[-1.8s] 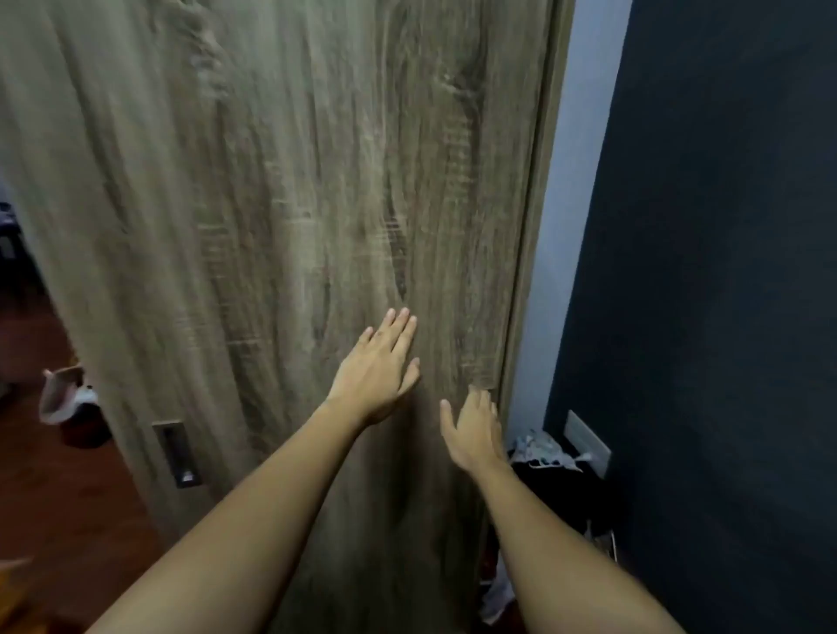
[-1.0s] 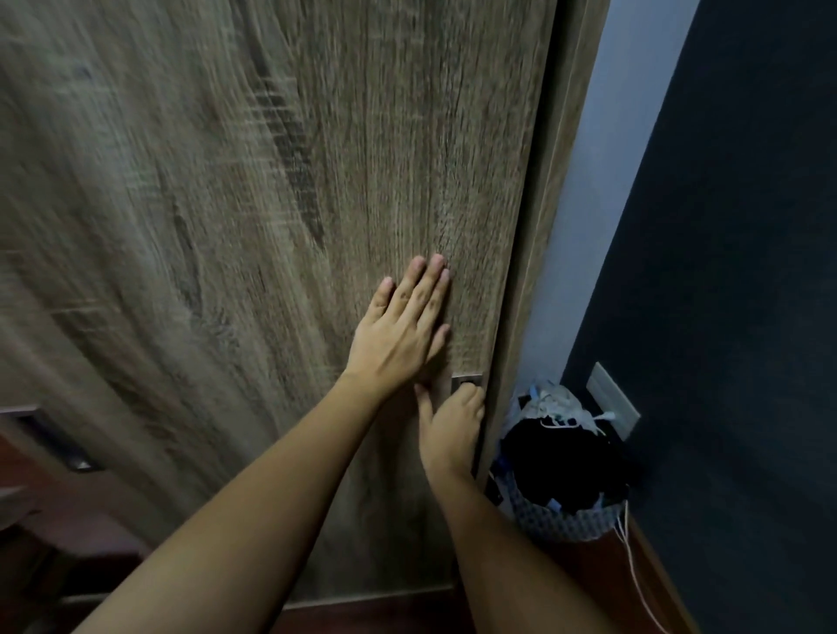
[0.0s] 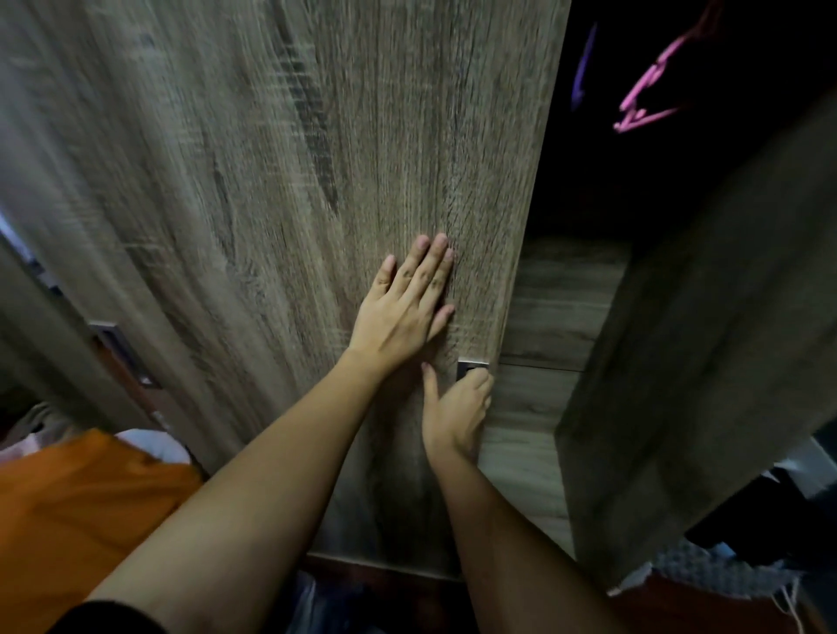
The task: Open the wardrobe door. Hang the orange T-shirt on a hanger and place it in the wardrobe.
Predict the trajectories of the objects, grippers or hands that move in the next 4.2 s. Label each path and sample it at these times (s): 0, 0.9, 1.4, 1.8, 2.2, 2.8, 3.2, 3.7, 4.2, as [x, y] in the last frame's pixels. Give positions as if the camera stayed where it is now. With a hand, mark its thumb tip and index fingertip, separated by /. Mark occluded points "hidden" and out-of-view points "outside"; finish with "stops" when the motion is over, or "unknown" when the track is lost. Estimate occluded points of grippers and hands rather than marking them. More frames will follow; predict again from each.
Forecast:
wooden sliding wardrobe door: [268, 209] [145, 213] [111, 211] [112, 222] [7, 85] stops
orange T-shirt: [72, 516] [72, 516] [72, 516] [72, 516] [72, 516] [72, 516] outside outside hidden
left hand: [451, 298]/[447, 247] [306, 286]/[281, 235] [264, 284]/[248, 235] [246, 297]/[230, 249] [18, 498]/outside outside outside outside outside
right hand: [427, 362]/[467, 375] [301, 351]/[341, 364] [279, 356]/[317, 357] [276, 370]/[309, 360] [137, 371]/[139, 364] outside/[33, 470] outside outside outside

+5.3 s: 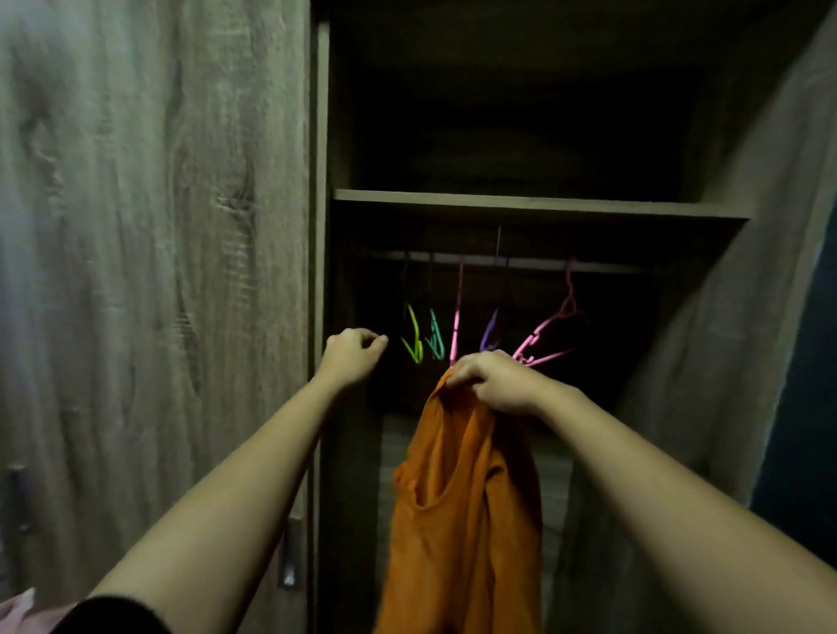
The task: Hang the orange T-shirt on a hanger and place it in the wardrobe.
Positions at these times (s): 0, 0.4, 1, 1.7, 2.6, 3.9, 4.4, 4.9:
orange T-shirt: [464, 523] [526, 470] [489, 497] [418, 588] [375, 607] [358, 593] [346, 591] [338, 570]
lime green hanger: [413, 335] [418, 347] [405, 322] [290, 466] [333, 395] [388, 417] [380, 395] [331, 371]
left hand: [388, 333]/[381, 333] [417, 306]/[406, 317] [399, 327]/[397, 319] [181, 490]/[197, 495] [296, 529]/[295, 541] [304, 421]/[315, 415] [311, 391]/[317, 369] [257, 377]/[237, 347]
right hand: [478, 383]/[446, 378] [532, 363]/[489, 353] [519, 397]/[483, 368] [447, 427]/[435, 391] [371, 356]/[385, 354] [456, 401]/[459, 429] [449, 400]/[445, 408] [510, 454]/[508, 450]

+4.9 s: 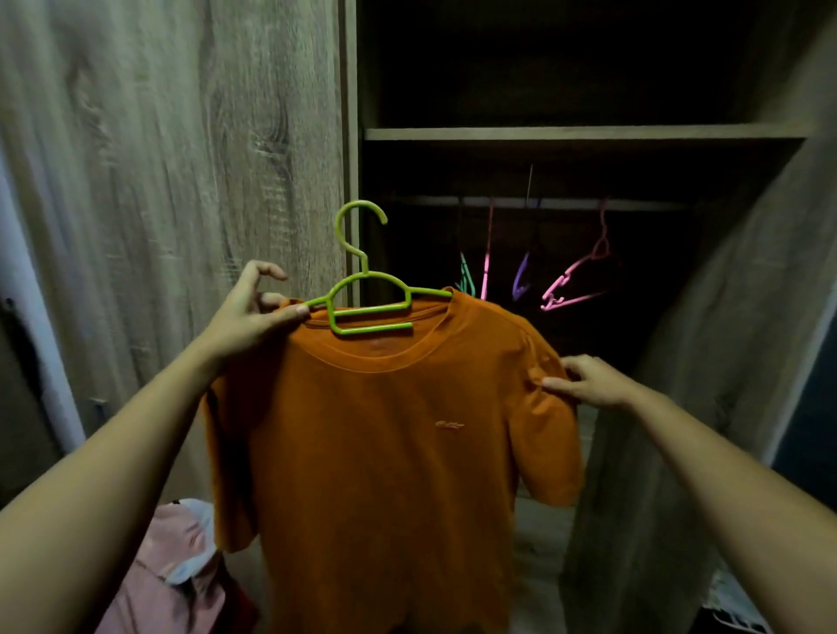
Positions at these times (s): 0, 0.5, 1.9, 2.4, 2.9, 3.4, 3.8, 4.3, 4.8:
orange T-shirt: [386, 471] [375, 492] [391, 508] [356, 480] [268, 444] [401, 290] [423, 256] [414, 266] [373, 335]
lime green hanger: [370, 303] [371, 305] [405, 325] [411, 315] [415, 287] [418, 222] [420, 202] hidden hidden
left hand: [304, 308]/[284, 279] [303, 309]/[295, 282] [337, 330]/[349, 314] [281, 373]/[292, 371] [358, 333]/[347, 344] [414, 299]/[419, 283] [422, 256]/[428, 249] [428, 271]/[409, 251] [180, 460]/[174, 445]
right hand: [540, 383]/[537, 381] [539, 361]/[538, 375] [490, 326]/[485, 334] [495, 313]/[493, 328] [391, 301]/[395, 328] [409, 247]/[404, 254] [415, 226]/[410, 236] [423, 231]/[426, 231] [276, 389]/[272, 387]

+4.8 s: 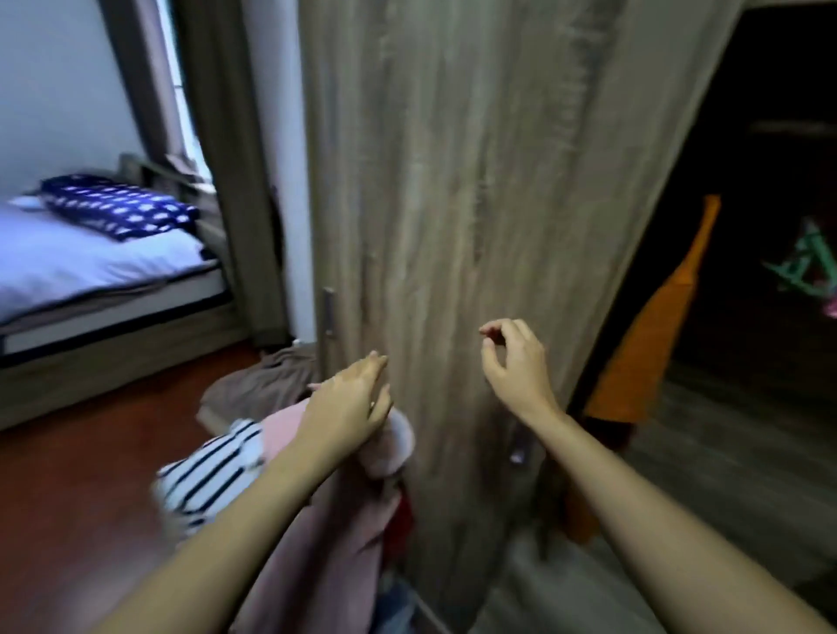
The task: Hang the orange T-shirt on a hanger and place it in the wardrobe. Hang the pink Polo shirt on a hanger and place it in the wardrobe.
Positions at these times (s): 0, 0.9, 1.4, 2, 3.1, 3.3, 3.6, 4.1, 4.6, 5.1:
pink polo shirt: [327, 536] [253, 567] [142, 574] outside outside outside outside outside outside outside
left hand: [389, 391]/[380, 369] [224, 502]/[213, 462] [260, 367]/[224, 308] [496, 260]/[526, 256] [665, 417]/[692, 413] [633, 368]/[662, 352] [553, 360]/[571, 347] [551, 357]/[541, 345] [565, 366]/[600, 358] [590, 383]/[618, 367]
right hand: [487, 344]/[481, 340] [296, 409]/[310, 399] [257, 247]/[267, 252] [511, 464]/[534, 378] [695, 446]/[762, 412] [752, 532]/[783, 474] outside/[813, 520] outside/[811, 426] outside outside

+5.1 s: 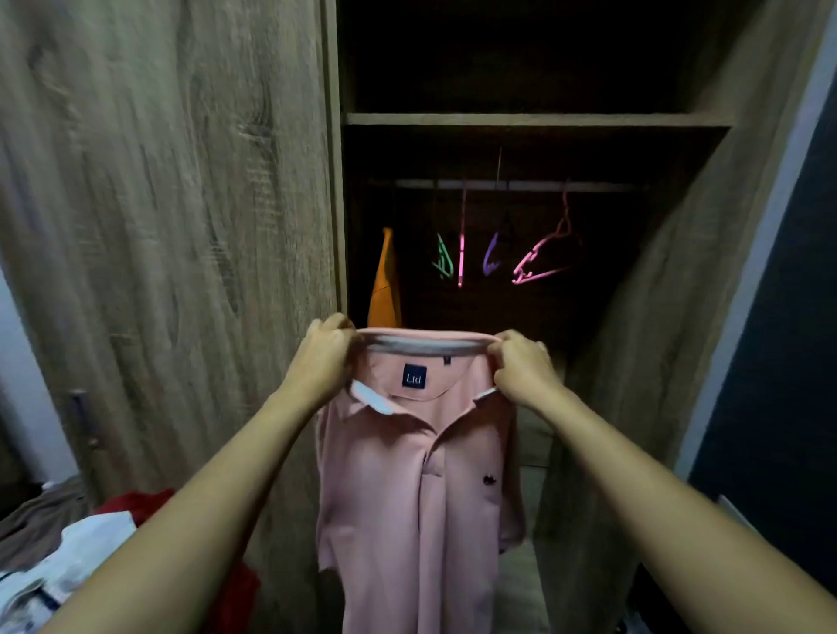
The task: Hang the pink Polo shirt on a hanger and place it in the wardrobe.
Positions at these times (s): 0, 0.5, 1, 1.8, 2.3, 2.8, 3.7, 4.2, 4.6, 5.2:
pink polo shirt: [418, 490] [449, 447] [485, 382] [524, 379] [496, 449] [487, 466] [515, 481] [489, 473] [458, 457] [415, 444]
mint green hanger: [443, 258] [443, 258] [443, 258] [429, 238] [393, 343] [419, 376] [483, 325] [479, 346] [493, 300] [418, 274]
left hand: [343, 359]/[361, 343] [378, 326]/[393, 324] [422, 239]/[417, 247] [426, 255]/[429, 261] [359, 368]/[365, 367] [386, 392]/[390, 391] [389, 417]/[391, 410] [370, 360]/[372, 352] [414, 344]/[405, 318] [329, 301]/[299, 317]
right hand: [505, 366]/[492, 350] [533, 350]/[517, 345] [507, 300]/[496, 295] [546, 320]/[526, 303] [534, 343]/[514, 316] [465, 346]/[434, 311] [529, 324]/[552, 313] [517, 342]/[549, 344] [525, 312]/[553, 323] [574, 314]/[567, 310]

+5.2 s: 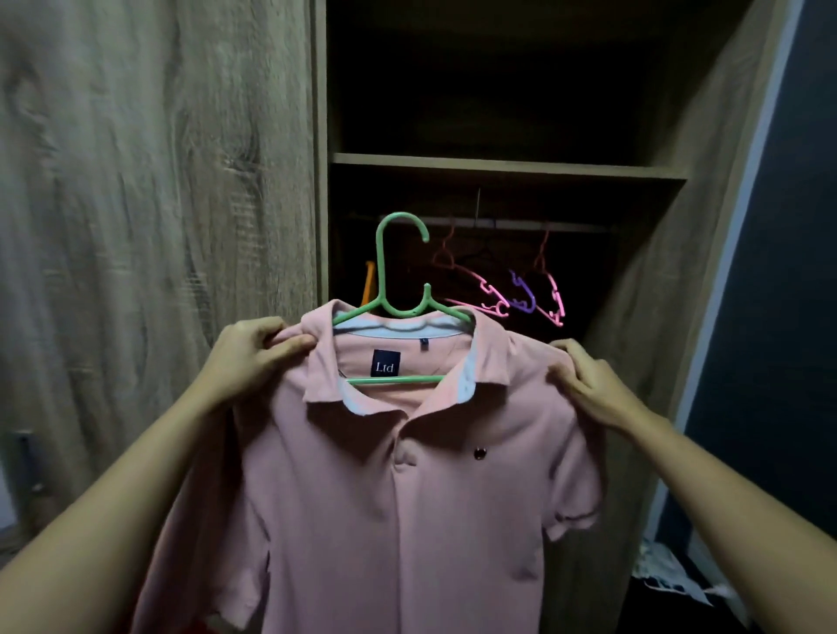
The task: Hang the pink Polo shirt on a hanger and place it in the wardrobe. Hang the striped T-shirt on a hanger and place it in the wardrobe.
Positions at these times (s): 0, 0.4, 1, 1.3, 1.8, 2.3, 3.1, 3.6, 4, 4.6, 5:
pink polo shirt: [399, 490] [418, 502] [398, 502] [393, 504] [419, 494] [444, 501] [429, 415] [427, 363] [419, 360] [410, 380] [410, 380]
mint green hanger: [402, 314] [416, 331] [398, 343] [401, 343] [425, 321] [463, 315] [444, 274] [426, 242] [418, 237] hidden hidden
left hand: [311, 342]/[278, 358] [324, 360]/[307, 376] [315, 373]/[309, 381] [311, 368]/[302, 381] [299, 377]/[297, 370] [250, 420]/[284, 382] [408, 324]/[391, 335] [437, 283]/[436, 273] [426, 287]/[428, 278] [367, 293]/[354, 279] [65, 576]/[39, 568]
right hand: [554, 354]/[546, 348] [501, 347]/[498, 351] [518, 339]/[507, 353] [528, 348]/[513, 341] [488, 337]/[485, 325] [517, 333]/[513, 324] [413, 285]/[406, 298] [420, 259]/[412, 264] [411, 262]/[405, 266] [400, 259]/[391, 246] [209, 439]/[195, 428]

